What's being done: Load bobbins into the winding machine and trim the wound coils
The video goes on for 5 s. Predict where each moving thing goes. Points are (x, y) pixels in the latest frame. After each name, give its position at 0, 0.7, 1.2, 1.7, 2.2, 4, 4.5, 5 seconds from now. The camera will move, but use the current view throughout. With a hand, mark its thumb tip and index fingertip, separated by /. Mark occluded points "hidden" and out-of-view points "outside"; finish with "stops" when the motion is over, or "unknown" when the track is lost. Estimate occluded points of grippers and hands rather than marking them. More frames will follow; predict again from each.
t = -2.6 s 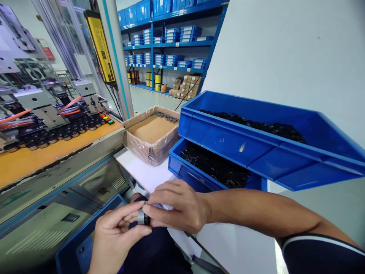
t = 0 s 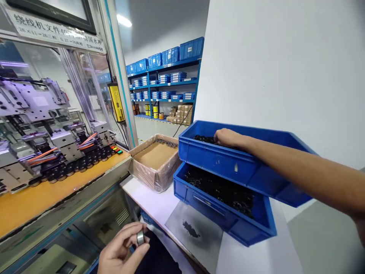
silver metal stator core: (140, 237) (161, 234) (162, 239) outside outside hidden hidden hidden
black plastic bobbin cap: hidden (166, 231) (168, 238) (170, 264) outside hidden hidden hidden
left hand: (145, 242)/(141, 229) (167, 242)/(160, 221) (169, 250)/(161, 226) outside/(174, 258) outside outside outside unknown
right hand: (220, 115)/(213, 125) (168, 237)/(168, 235) (171, 242)/(168, 230) (179, 273)/(173, 264) unknown

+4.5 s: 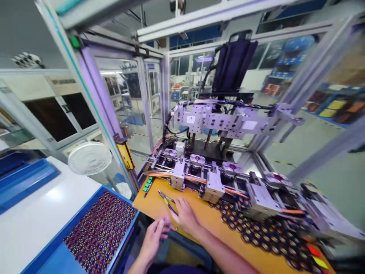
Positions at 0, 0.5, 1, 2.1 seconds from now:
cutting pliers: (168, 202) (176, 195) (187, 185) (182, 145)
left hand: (164, 219)/(168, 218) (168, 218)/(178, 206) (174, 205)/(177, 205) (169, 200)/(169, 199)

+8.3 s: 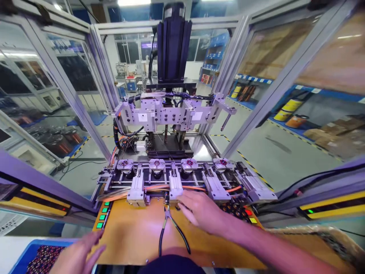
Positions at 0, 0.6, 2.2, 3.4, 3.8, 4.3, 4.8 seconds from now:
copper-wound coil: (125, 164) (124, 162) (134, 217) stops
copper-wound coil: (157, 163) (156, 161) hidden (137, 220) stops
copper-wound coil: (189, 162) (189, 162) (189, 162) (130, 241) (129, 231) (132, 219) (129, 228)
copper-wound coil: (223, 162) (223, 162) (222, 164) (187, 230) (136, 229) stops
right hand: (182, 205)/(178, 207) (156, 169)/(156, 164) (222, 171)/(220, 170) (190, 233)/(187, 235) (153, 241)/(151, 241) (208, 234)/(204, 228) (194, 231)/(190, 231)

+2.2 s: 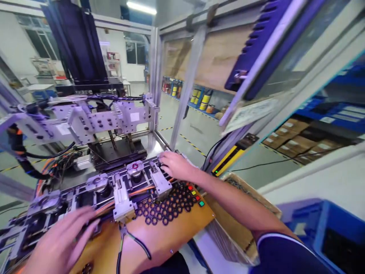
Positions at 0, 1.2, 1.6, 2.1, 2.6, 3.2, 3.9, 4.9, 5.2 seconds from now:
copper-wound coil: (135, 166) outside outside outside outside stops
copper-wound coil: (163, 160) (139, 247) outside stops
unwound black and silver bobbin: hidden hidden hidden hidden (144, 238) outside (46, 200) (48, 195) (46, 202)
right hand: (161, 168)/(160, 167) (140, 250)/(137, 253) outside (164, 232)/(160, 228) (145, 242)/(143, 245) outside (43, 203)/(42, 207) (49, 200)/(51, 203) (55, 204)/(52, 208)

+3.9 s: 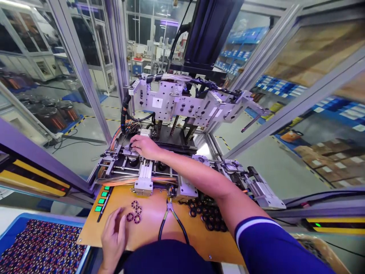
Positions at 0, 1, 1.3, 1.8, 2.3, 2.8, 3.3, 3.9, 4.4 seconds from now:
unwound black and silver bobbin: hidden hidden hidden hidden (200, 214) (196, 250) (183, 223) (171, 150) (170, 148)
left hand: (124, 217)/(123, 209) (124, 217)/(123, 209) (124, 216)/(123, 209) (132, 166)/(132, 156) (146, 165)/(138, 149) (189, 255)/(190, 235) (167, 233)/(169, 217) (129, 214)/(123, 204) (130, 214)/(124, 203)
right hand: (133, 148)/(131, 150) (134, 148)/(134, 151) (137, 153)/(133, 154) (196, 205)/(185, 195) (197, 216)/(195, 214) (196, 258)/(190, 252) (183, 223)/(180, 223) (169, 153)/(167, 155) (171, 152)/(168, 155)

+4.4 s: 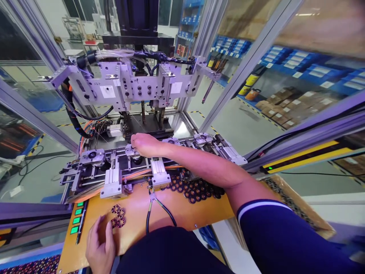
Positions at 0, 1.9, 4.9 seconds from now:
left hand: (110, 224)/(102, 216) (117, 235)/(106, 223) unknown
right hand: (137, 147)/(136, 151) (205, 203)/(199, 197) (182, 146)/(169, 143)

